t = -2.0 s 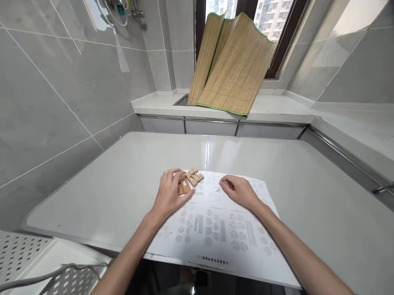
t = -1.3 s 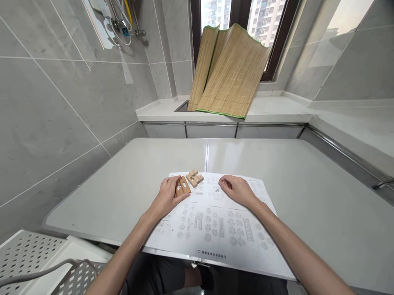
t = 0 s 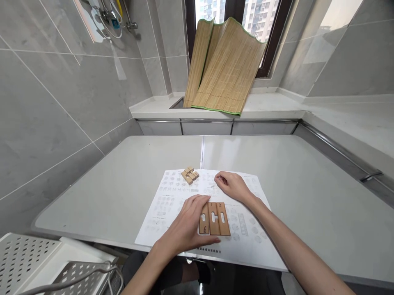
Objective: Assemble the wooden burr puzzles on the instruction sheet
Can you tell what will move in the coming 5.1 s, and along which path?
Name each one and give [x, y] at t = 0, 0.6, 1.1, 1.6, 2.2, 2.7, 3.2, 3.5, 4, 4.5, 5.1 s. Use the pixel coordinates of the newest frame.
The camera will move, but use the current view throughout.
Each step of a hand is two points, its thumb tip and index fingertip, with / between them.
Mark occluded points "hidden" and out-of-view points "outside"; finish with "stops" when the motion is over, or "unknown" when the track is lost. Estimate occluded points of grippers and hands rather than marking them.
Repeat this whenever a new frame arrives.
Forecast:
dark wooden notched slat with logo: [204, 220] [203, 221] [195, 217] [193, 212] [205, 218] [208, 225] [206, 228] [205, 231] [206, 234] [207, 238] [207, 239]
dark wooden slat with closed slot: [223, 219] [223, 220] [223, 220] [227, 218] [221, 216] [222, 224] [221, 228] [221, 229] [224, 235] [228, 240] [228, 239]
left hand: [218, 244]/[213, 200] [209, 240]/[205, 202] [195, 223]/[197, 205] [195, 214]/[191, 217] [198, 218]/[191, 231] [201, 222]/[191, 235] [200, 224]/[191, 237] [200, 225]/[190, 239] [203, 230]/[190, 242] [203, 235]/[192, 247] [205, 235]/[192, 248]
right hand: [217, 179]/[217, 183] [218, 184]/[216, 185] [227, 236]/[224, 204] [226, 230]/[227, 205] [223, 231]/[220, 203] [225, 240]/[217, 203] [222, 249]/[216, 207] [220, 251]/[216, 210] [225, 259]/[222, 216] [229, 267]/[225, 222] [229, 268]/[226, 218]

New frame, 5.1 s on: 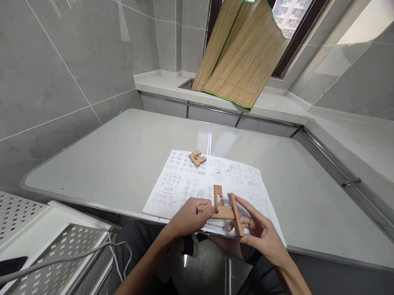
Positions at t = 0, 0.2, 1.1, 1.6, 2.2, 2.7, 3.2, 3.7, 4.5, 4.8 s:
dark wooden notched slat with logo: [218, 212] [218, 213] [218, 212] [218, 213] [218, 216] [220, 219] [219, 221] [220, 220] [219, 219] [216, 203]
dark wooden slat with closed slot: [236, 215] [235, 214] [236, 216] [236, 216] [230, 218] [222, 221] [225, 223] [225, 222] [224, 220] [219, 203]
left hand: [216, 209]/[203, 219] [215, 209]/[203, 219] [214, 210]/[203, 219] [217, 210]/[204, 219] [217, 213]/[206, 222] [216, 218]/[208, 225] [216, 218]/[205, 224] [218, 217]/[205, 223] [218, 216]/[206, 224] [214, 201]/[205, 212]
right hand: [237, 237]/[234, 198] [238, 236]/[233, 196] [237, 236]/[235, 201] [238, 235]/[237, 199] [230, 237]/[227, 199] [220, 240]/[216, 200] [222, 242]/[219, 202] [221, 240]/[220, 201] [220, 241]/[220, 199] [223, 224]/[228, 186]

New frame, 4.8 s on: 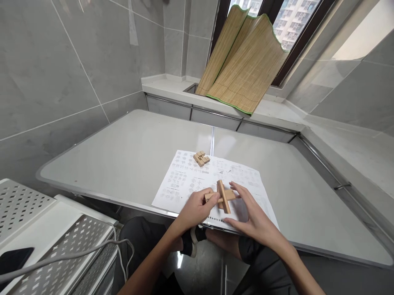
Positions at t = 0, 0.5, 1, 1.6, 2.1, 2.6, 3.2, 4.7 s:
dark wooden notched slat with logo: [220, 197] [219, 190] [225, 200] [225, 203] [228, 203] [228, 203] [228, 202] [258, 173]
dark wooden C-notched slat: [220, 199] [225, 198] [242, 193] [238, 200] [234, 204] [228, 206] [226, 204] [258, 173]
dark wooden slat with closed slot: [223, 197] [221, 190] [230, 200] [230, 207] [234, 203] [231, 201] [227, 198] [258, 173]
left hand: [219, 195]/[210, 205] [219, 192]/[218, 200] [225, 202]/[223, 210] [227, 206]/[228, 213] [226, 205]/[229, 210] [222, 203]/[223, 194] [217, 195]/[219, 189] [222, 198]/[221, 198]
right hand: [226, 217]/[231, 183] [225, 207]/[223, 184] [242, 208]/[243, 173] [240, 215]/[233, 181] [234, 222]/[227, 188] [228, 221]/[225, 190] [224, 218]/[224, 188] [254, 181]/[263, 167]

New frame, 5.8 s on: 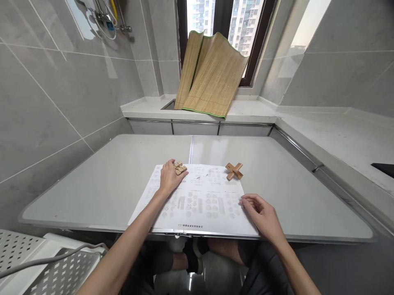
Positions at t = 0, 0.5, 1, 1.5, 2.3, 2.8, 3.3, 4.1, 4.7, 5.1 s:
pale wooden notched block: [177, 171] [192, 180] [209, 207] [204, 206] [198, 204] [198, 203] [197, 203] [195, 204] [197, 209] [197, 209]
pale wooden notched block: [180, 169] [195, 178] [213, 206] stops
pale wooden notched block: [183, 166] [200, 178] [219, 207] [218, 206] [218, 206] [218, 206] [220, 208] [206, 203] [200, 207] [199, 207]
left hand: [187, 173]/[177, 161] [204, 186]/[195, 169] [223, 222]/[217, 196] [213, 222]/[207, 199] [202, 217]/[199, 195] [202, 215]/[198, 193] [202, 217]/[198, 194] [201, 218]/[197, 195] [200, 224]/[201, 200] [201, 225]/[199, 201]
right hand: [243, 201]/[242, 200] [243, 199]/[242, 200] [243, 200]/[242, 200] [243, 199]/[241, 200] [241, 200]/[240, 202] [236, 206]/[234, 207] [218, 217]/[220, 213] [212, 200]/[208, 200] [205, 208]/[205, 205] [205, 207]/[206, 204]

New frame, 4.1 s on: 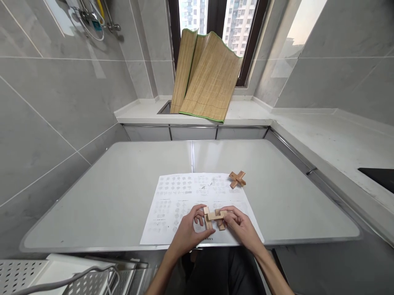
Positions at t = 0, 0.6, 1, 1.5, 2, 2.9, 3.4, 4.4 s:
pale wooden notched block: [217, 216] [210, 219] [210, 219] [203, 212] [201, 210] [204, 211] [205, 215] [208, 217]
left hand: [214, 231]/[208, 208] [214, 238]/[212, 213] [215, 240]/[211, 215] [211, 226]/[204, 207] [210, 222]/[201, 205] [210, 226]/[204, 206] [213, 232]/[207, 210] [215, 238]/[209, 210]
right hand: [224, 215]/[218, 213] [217, 221]/[216, 217] [216, 220]/[216, 216] [222, 213]/[221, 216] [218, 216]/[216, 213] [215, 221]/[216, 218] [215, 224]/[213, 217] [221, 217]/[215, 211]

